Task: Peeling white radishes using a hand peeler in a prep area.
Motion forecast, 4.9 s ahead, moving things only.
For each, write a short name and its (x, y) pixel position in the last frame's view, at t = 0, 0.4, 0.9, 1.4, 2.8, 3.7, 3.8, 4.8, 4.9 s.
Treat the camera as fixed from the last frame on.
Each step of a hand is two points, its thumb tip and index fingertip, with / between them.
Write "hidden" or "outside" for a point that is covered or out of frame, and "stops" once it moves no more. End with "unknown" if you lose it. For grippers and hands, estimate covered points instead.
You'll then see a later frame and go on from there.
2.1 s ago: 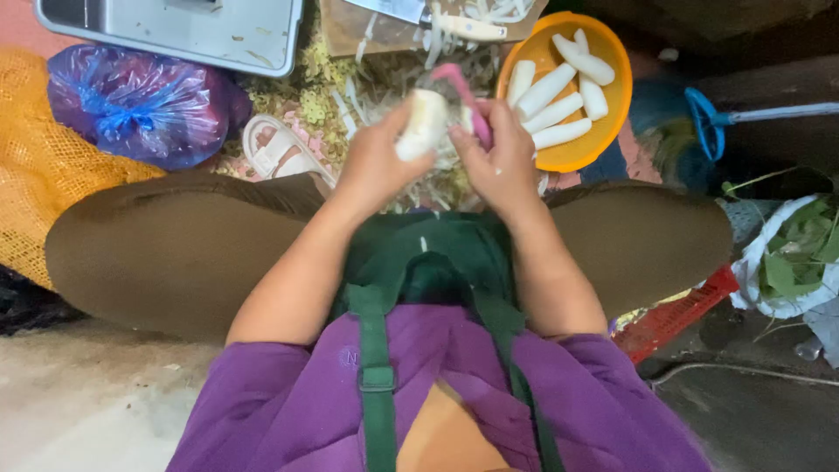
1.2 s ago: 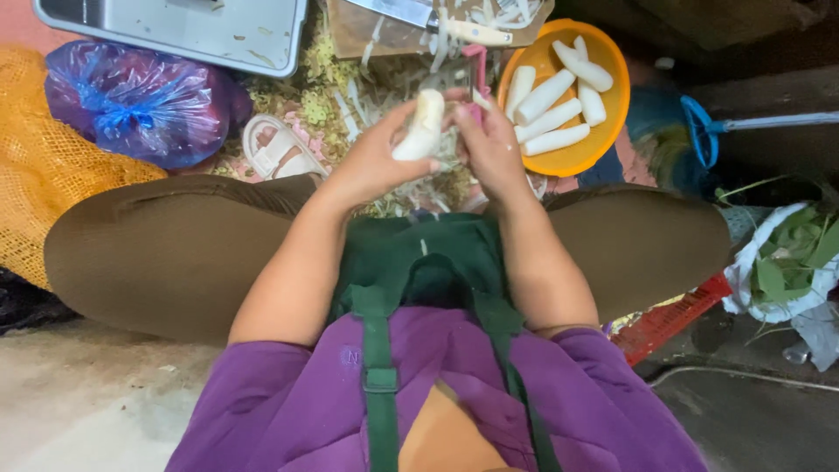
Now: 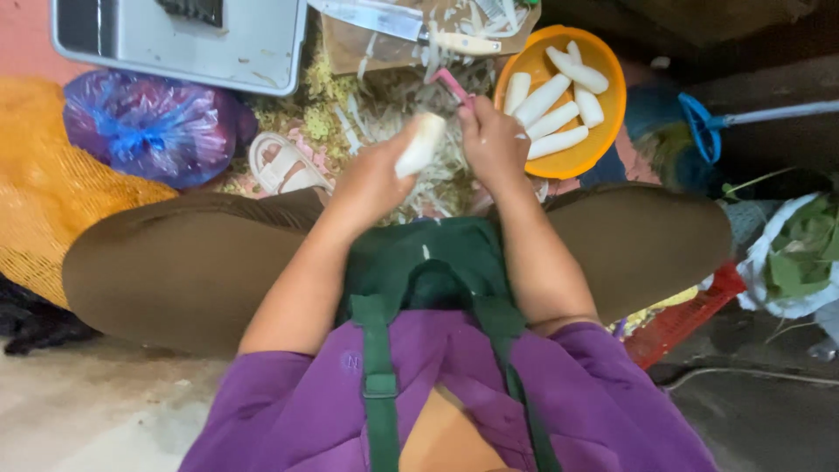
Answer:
short curved white radish: (419, 144) (405, 135) (417, 143) (407, 131) (410, 132) (402, 122) (406, 125) (407, 107) (406, 113)
pink hand peeler: (455, 88) (422, 123) (447, 101) (435, 117) (451, 90) (436, 90) (458, 79) (420, 118) (435, 99)
left hand: (412, 177)/(413, 119) (396, 168)/(399, 129) (421, 175)/(408, 118) (402, 168)/(421, 106) (419, 165)/(408, 106) (405, 162)/(401, 114) (407, 164)/(398, 113) (398, 122)/(403, 115) (401, 127)/(403, 117)
right hand: (462, 110)/(470, 112) (431, 140)/(443, 140) (428, 126)/(426, 108) (450, 131)/(453, 130) (433, 119)/(428, 115) (447, 117)/(450, 114) (462, 103)/(464, 99) (432, 133)/(437, 127) (448, 122)/(450, 119)

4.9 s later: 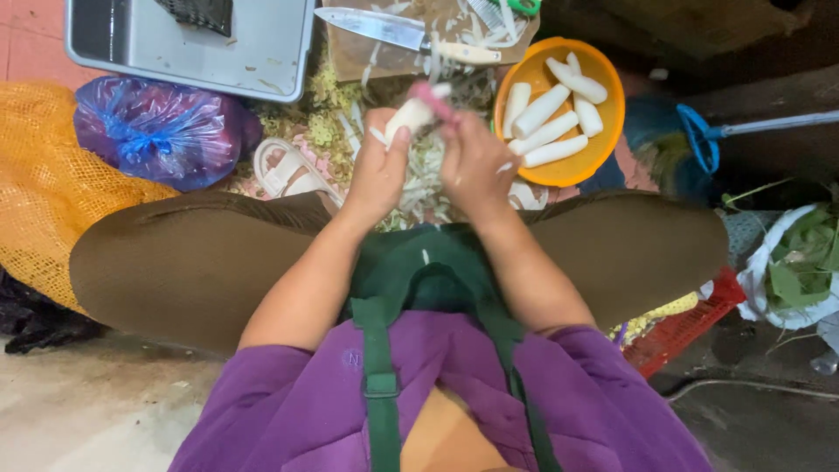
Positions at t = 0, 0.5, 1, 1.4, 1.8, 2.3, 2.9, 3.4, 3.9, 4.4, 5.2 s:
short curved white radish: (409, 119) (415, 130) (416, 135) (414, 126) (419, 131) (431, 146) (424, 135) (558, 102) hidden hidden hidden
pink hand peeler: (438, 105) (475, 86) (474, 97) (460, 108) (476, 87) (455, 117) (481, 103) (635, 84) outside outside outside
left hand: (405, 133)/(406, 124) (414, 143)/(410, 122) (415, 151)/(412, 126) (404, 138)/(415, 124) (395, 129)/(410, 133) (406, 132)/(430, 140) (411, 127)/(420, 123) (428, 138)/(434, 121) (453, 132)/(470, 86) (439, 68)/(456, 19) (439, 32)/outside
right hand: (451, 127)/(452, 125) (475, 110)/(477, 111) (470, 124)/(475, 118) (458, 130)/(461, 131) (471, 110)/(476, 108) (457, 142)/(456, 130) (468, 124)/(450, 129) (556, 97)/(587, 82) (546, 1)/outside outside outside

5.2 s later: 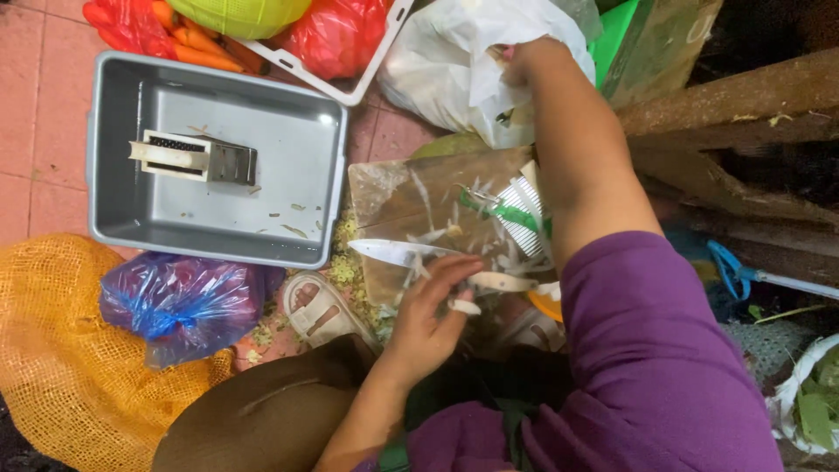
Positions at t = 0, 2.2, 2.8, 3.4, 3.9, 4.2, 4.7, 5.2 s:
pink hand peeler: (506, 52) hidden (513, 329) (559, 414) stops
long white radish with green top: hidden hidden (448, 319) (442, 384) (461, 391) (472, 400) (483, 405) outside
kitchen knife with cream handle: (430, 261) (430, 261) (430, 261) (481, 290) (477, 310) (475, 322) (471, 341) (506, 340)
left hand: (469, 296)/(479, 266) (459, 291)/(465, 263) (457, 342)/(431, 307) (462, 395)/(430, 363) (464, 405)/(448, 379) (475, 415)/(459, 389) (487, 420)/(478, 384) outside/(483, 469)
right hand: (519, 67)/(519, 53) (541, 2)/(572, 5) (485, 274)/(503, 251) (507, 342)/(505, 319) (492, 429)/(492, 392) (514, 437)/(491, 390) (503, 373)/(487, 359) (487, 368)/(472, 353)

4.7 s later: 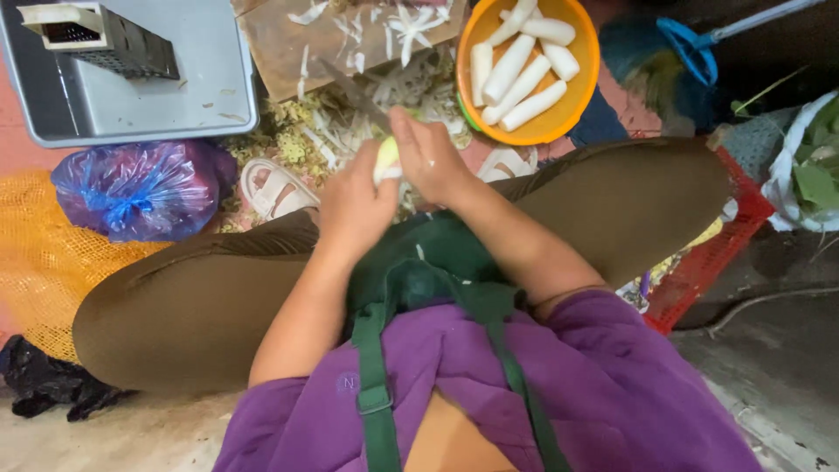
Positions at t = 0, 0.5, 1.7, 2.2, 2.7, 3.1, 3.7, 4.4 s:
pink hand peeler: (348, 3) (348, 3) (348, 3) (348, 3) outside (344, 47) (260, 205) (296, 145)
long white radish with green top: (387, 160) (340, 181) (387, 161) (285, 121) (300, 118) (308, 113) (321, 111) (339, 128)
kitchen knife with cream handle: (367, 108) (401, 98) (399, 85) (362, 59) (313, 26) stops
left hand: (391, 170)/(378, 142) (285, 174)/(342, 144) (399, 167)/(391, 144) (262, 106)/(292, 82) (273, 106)/(297, 71) (284, 101)/(307, 94) (299, 98)/(322, 97) (320, 111)/(346, 100)
right hand: (398, 123)/(392, 129) (384, 126)/(379, 131) (417, 81)/(422, 116) (362, 96)/(376, 70) outside (395, 40)/(391, 34) (353, 175)/(341, 158) (368, 132)/(364, 119)

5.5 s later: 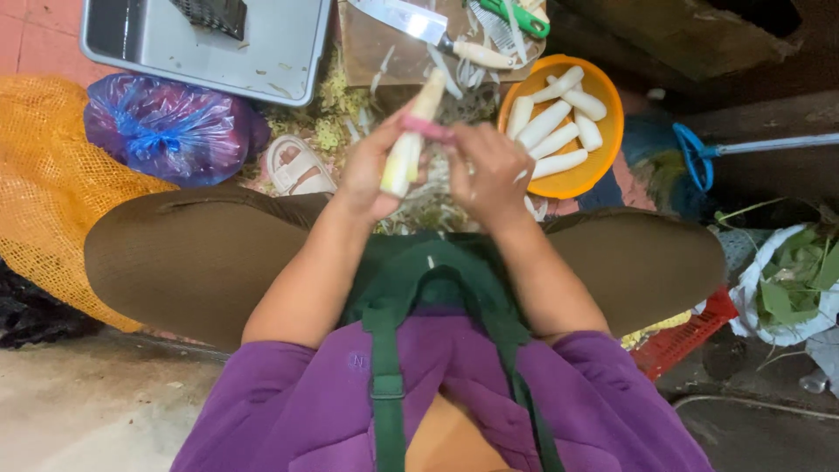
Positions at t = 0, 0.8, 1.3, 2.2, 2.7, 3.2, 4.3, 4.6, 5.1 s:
pink hand peeler: (431, 130) (419, 159) (477, 84) (483, 77) (406, 182) (507, 79) (476, 102) (403, 194) (455, 115)
long white radish with green top: (412, 135) (410, 128) (404, 133) (421, 144) (403, 118) (432, 150) (402, 132) (400, 130) (413, 138)
left hand: (401, 119)/(425, 97) (399, 112)/(426, 88) (391, 109)/(425, 88) (417, 127)/(445, 97) (391, 105)/(412, 74) (425, 139)/(446, 105) (395, 109)/(425, 92) (390, 108)/(417, 88) (407, 118)/(431, 91)
right hand: (452, 148)/(451, 135) (442, 166)/(440, 157) (485, 109)/(490, 94) (489, 98)/(498, 85) (422, 185)/(423, 169) (509, 98)/(517, 84) (485, 122)/(490, 108) (425, 189)/(420, 168) (467, 131)/(470, 119)

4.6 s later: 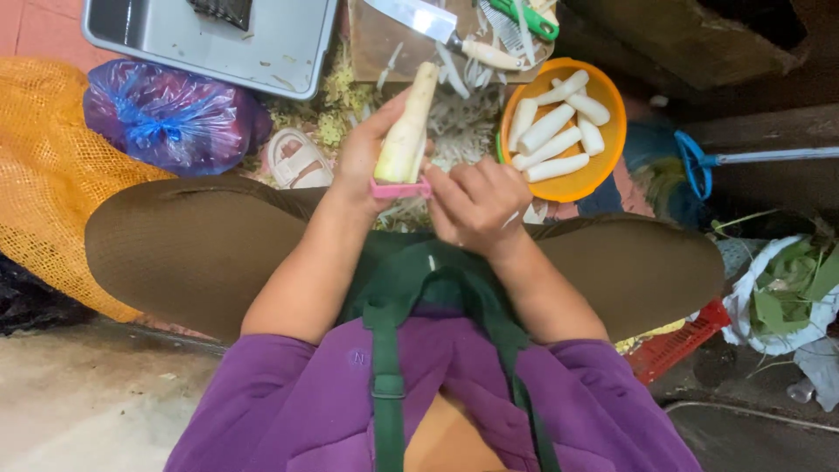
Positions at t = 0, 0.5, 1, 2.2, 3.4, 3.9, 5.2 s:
pink hand peeler: (409, 190) (463, 113) (424, 172) (494, 106) (502, 94) (495, 90) (422, 171)
long white radish with green top: (406, 126) (420, 135) (403, 119) (421, 135) (421, 126) (437, 150) (413, 127)
left hand: (398, 104)/(425, 85) (415, 114)/(439, 88) (394, 102)/(414, 74) (420, 120)/(435, 98) (413, 108)/(438, 96) (434, 133)/(456, 111) (408, 103)/(435, 88)
right hand: (431, 186)/(427, 165) (474, 129)/(478, 117) (450, 164)/(453, 162) (478, 124)/(492, 110) (513, 115)/(516, 106) (506, 113)/(512, 105) (438, 179)/(442, 170)

